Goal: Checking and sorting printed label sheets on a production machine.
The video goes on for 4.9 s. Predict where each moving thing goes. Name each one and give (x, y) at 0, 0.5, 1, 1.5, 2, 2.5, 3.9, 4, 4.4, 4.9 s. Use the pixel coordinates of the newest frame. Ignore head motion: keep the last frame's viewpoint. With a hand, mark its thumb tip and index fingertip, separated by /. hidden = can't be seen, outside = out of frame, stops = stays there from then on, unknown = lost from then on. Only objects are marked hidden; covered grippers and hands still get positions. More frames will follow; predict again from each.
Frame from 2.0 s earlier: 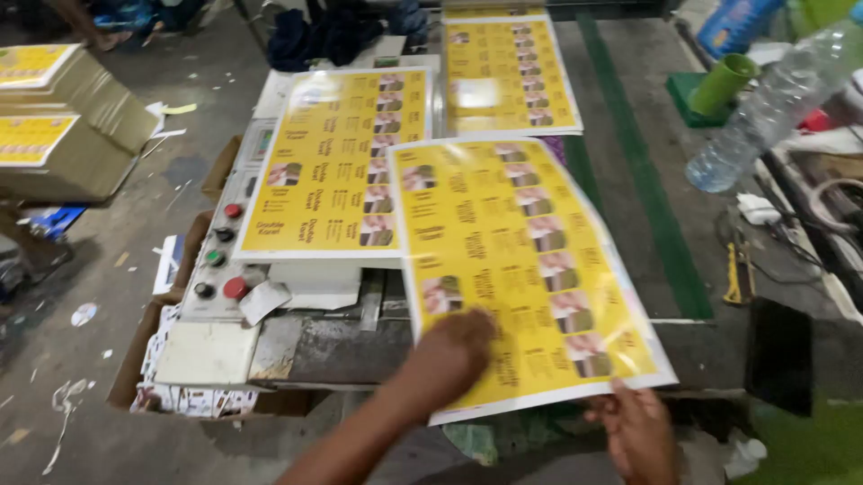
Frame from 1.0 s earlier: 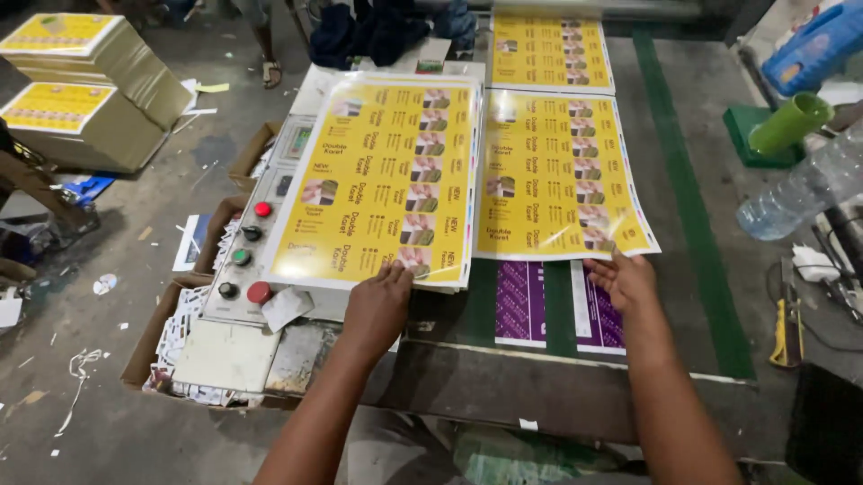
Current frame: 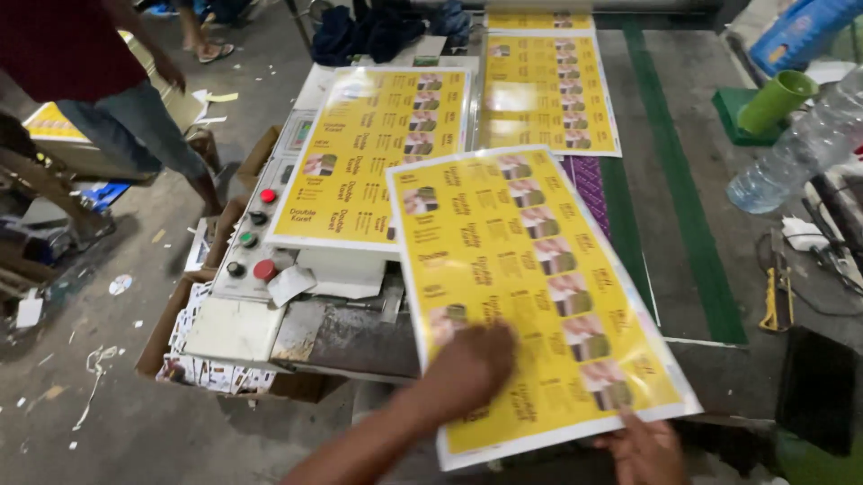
yellow printed label sheet: (533, 296) (569, 252) (536, 159) (578, 30) (578, 30) (578, 30) (578, 30) (578, 30) hidden hidden
yellow printed label sheet: (374, 151) (374, 151) (365, 144) (404, 184) (569, 307) (569, 262) (551, 98) stops
yellow printed label sheet: hidden hidden hidden (383, 147) (383, 147) (383, 147) (582, 301) (599, 306) (593, 288) (555, 222)
yellow printed label sheet: hidden hidden hidden hidden hidden hidden (393, 142) (393, 142) (393, 142) (359, 139)
left hand: (508, 361)/(503, 360) (402, 256)/(392, 232) (390, 250)/(392, 241) (446, 298)/(449, 278) (476, 326)/(487, 323) (397, 253)/(392, 231) (500, 336)/(506, 323) (449, 279)/(451, 255) (391, 255)/(392, 233) (390, 252)/(396, 235)
right hand: (625, 414)/(624, 391) (658, 382)/(658, 370) (601, 234)/(606, 231) (544, 332)/(533, 315) (660, 422)/(667, 395) (634, 372)/(638, 353) (649, 438)/(655, 415) (664, 436)/(678, 409) (675, 422)/(682, 395) (620, 305)/(631, 295)

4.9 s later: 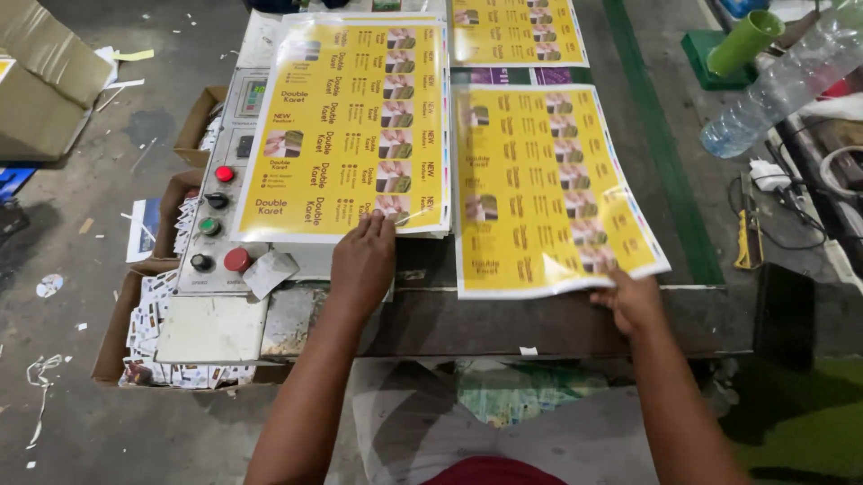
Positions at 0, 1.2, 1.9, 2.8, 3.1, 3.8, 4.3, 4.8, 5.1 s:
yellow printed label sheet: (546, 189) (527, 56) (527, 56) (527, 56) (527, 56) hidden hidden hidden hidden
yellow printed label sheet: (351, 124) (545, 243) (593, 224) (543, 78) stops
yellow printed label sheet: hidden (385, 130) (382, 117) (363, 125) (379, 154) (583, 229) (564, 165) (585, 68) (585, 68)
yellow printed label sheet: hidden hidden hidden hidden (421, 128) (421, 128) (394, 104) (397, 110) (518, 195)
left hand: (386, 239)/(390, 221) (451, 300)/(464, 290) (374, 228)/(382, 218) (344, 244)/(348, 243) (378, 287)/(384, 262) (394, 249)/(361, 213) (376, 240)/(374, 220) (384, 238)/(383, 226) (519, 337)/(522, 304)
right hand: (609, 264)/(617, 253) (605, 345)/(592, 340) (650, 338)/(647, 329) (772, 181)/(796, 153) (569, 273)/(565, 246) (636, 338)/(628, 327) (601, 257)/(601, 255) (576, 242)/(581, 228) (541, 329)/(531, 315)

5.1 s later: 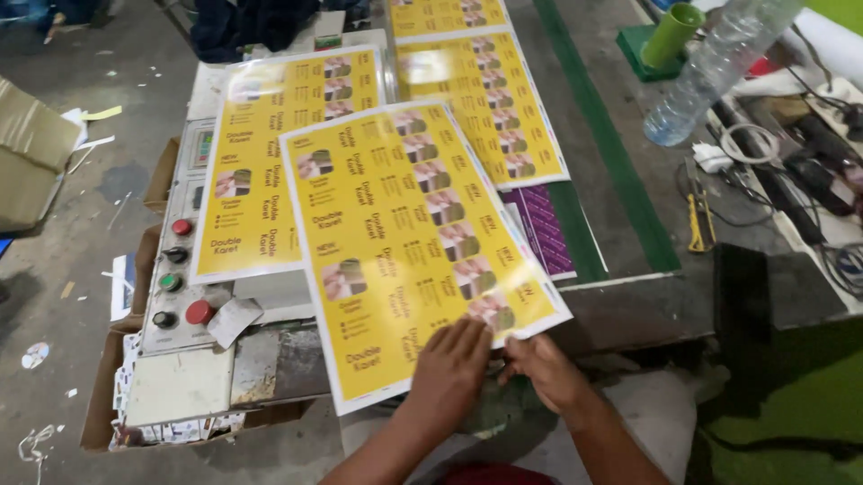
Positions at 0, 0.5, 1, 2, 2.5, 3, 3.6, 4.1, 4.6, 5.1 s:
yellow printed label sheet: (415, 249) (553, 243) (548, 242) (441, 123) (441, 123) (441, 123) (441, 123) (441, 123) (441, 123) hidden
yellow printed label sheet: (270, 155) (270, 155) (302, 166) (289, 173) (422, 299) (497, 284) (472, 238) (434, 135) stops
yellow printed label sheet: hidden hidden hidden hidden (263, 185) (263, 185) (263, 185) (271, 173) (411, 284) (568, 273)
left hand: (487, 360)/(485, 326) (375, 284)/(337, 247) (339, 270)/(337, 265) (339, 271)/(343, 269) (507, 394)/(502, 364) (341, 273)/(317, 249) (326, 281)/(318, 268) (318, 271)/(320, 266) (508, 401)/(502, 372) (364, 275)/(338, 244)
right hand: (514, 345)/(504, 331) (626, 333)/(616, 327) (625, 344)/(622, 329) (524, 278)/(519, 258) (554, 370)/(547, 348) (647, 384)/(644, 352) (597, 306)/(595, 289) (552, 204)/(557, 195) (535, 360)/(524, 345) (658, 370)/(655, 359)

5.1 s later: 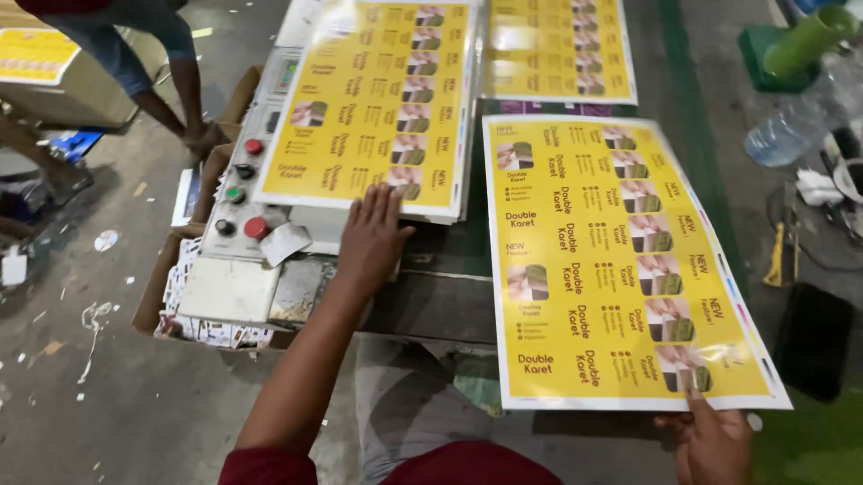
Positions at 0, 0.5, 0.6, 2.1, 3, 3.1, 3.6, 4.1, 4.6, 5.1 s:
yellow printed label sheet: (620, 263) (573, 175) (570, 148) outside outside outside outside outside hidden hidden
yellow printed label sheet: (378, 101) (375, 105) (368, 110) (569, 290) (559, 132) (555, 14) stops
yellow printed label sheet: hidden hidden hidden (349, 124) (378, 110) (372, 108) (477, 177) (595, 245) (619, 241) (560, 137)
yellow printed label sheet: hidden hidden hidden hidden hidden hidden (484, 96) (484, 96) (443, 102) (376, 96)
left hand: (411, 228)/(393, 193) (393, 222)/(406, 201) (388, 223)/(395, 201) (380, 235)/(369, 209) (375, 223)/(378, 206) (369, 214)/(367, 203) (458, 312)/(467, 294) (382, 231)/(366, 199) (381, 213)/(384, 210) (388, 223)/(395, 209)
right hand: (693, 388)/(692, 376) (616, 268)/(614, 263) (609, 230)/(609, 226) (654, 407)/(647, 394) (605, 219)/(603, 205) (594, 252)/(591, 232) (507, 343)/(492, 312) (598, 345)/(584, 335) (629, 355)/(620, 346) (604, 217)/(605, 218)

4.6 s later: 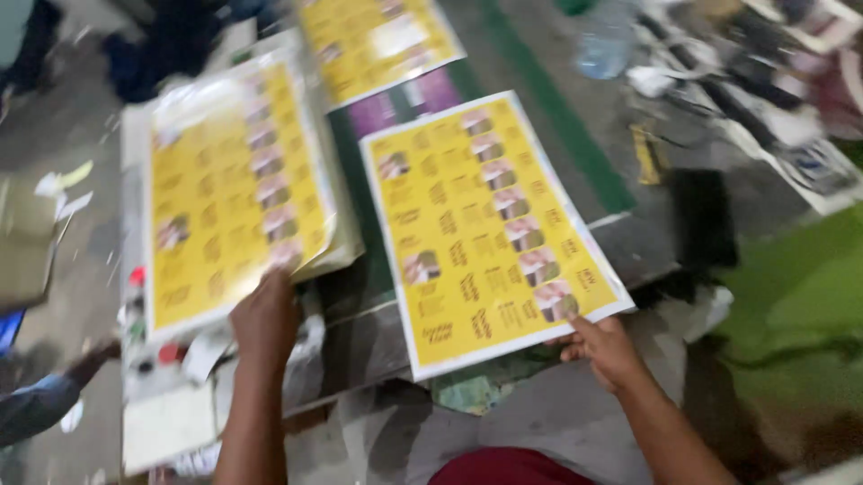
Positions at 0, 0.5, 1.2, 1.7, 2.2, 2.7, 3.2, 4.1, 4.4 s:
yellow printed label sheet: (485, 232) (410, 153) (350, 74) (350, 74) (350, 74) (350, 74) (350, 74) hidden hidden
yellow printed label sheet: (236, 189) (185, 200) (214, 195) (295, 289) (422, 221) (395, 144) (334, 52) stops
yellow printed label sheet: hidden hidden hidden (158, 201) (158, 201) (171, 198) (210, 197) (380, 226) (454, 192)
left hand: (283, 284)/(285, 280) (300, 288)/(301, 272) (283, 280)/(282, 275) (468, 386)/(460, 351) (299, 281)/(273, 260) (283, 278)/(284, 272) (277, 280)/(279, 274) (362, 296)/(360, 271) (303, 279)/(269, 254)
right hand: (571, 315)/(564, 309) (503, 198)/(508, 197) (601, 113)/(613, 80) (496, 336)/(490, 317) (563, 290)/(564, 271) (491, 178)/(495, 177) (673, 63)/(704, 3) (536, 279)/(536, 273) (560, 271)/(560, 264)

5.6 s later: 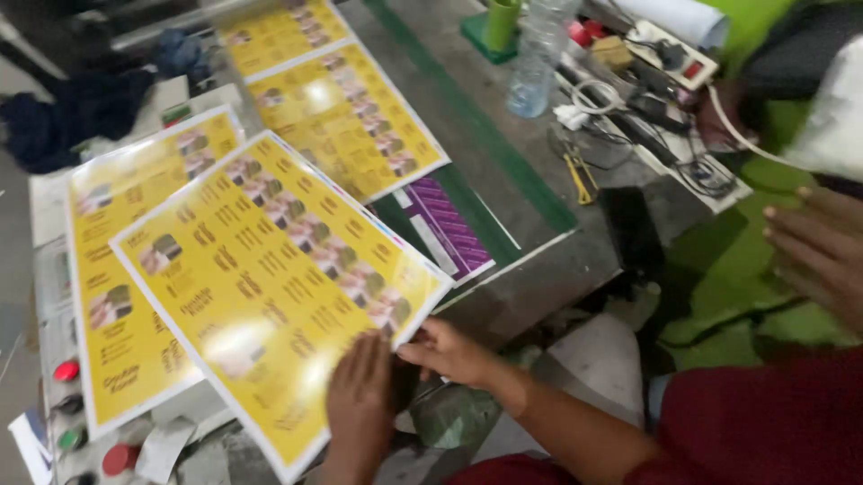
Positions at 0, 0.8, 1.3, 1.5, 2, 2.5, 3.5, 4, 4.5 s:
yellow printed label sheet: (276, 290) (391, 253) (323, 212) (214, 281) (214, 281) (214, 281) (214, 281) hidden hidden
yellow printed label sheet: (128, 216) (187, 260) (187, 246) (175, 260) (352, 276) (438, 275) (376, 224) stops
yellow printed label sheet: hidden hidden hidden hidden (146, 264) (146, 264) (168, 250) (364, 270) (479, 254)
left hand: (385, 372)/(377, 337) (275, 352)/(264, 329) (264, 339)/(264, 331) (272, 340)/(269, 330) (379, 352)/(367, 325) (268, 349)/(252, 334) (266, 320)/(268, 314) (469, 353)/(457, 331) (288, 338)/(246, 316)
right hand: (406, 345)/(398, 332) (534, 298)/(533, 291) (466, 237)/(462, 236) (470, 285)/(458, 271) (517, 297)/(501, 274) (581, 326)/(576, 314) (511, 261)/(498, 250) (469, 275)/(457, 286) (591, 324)/(586, 308)

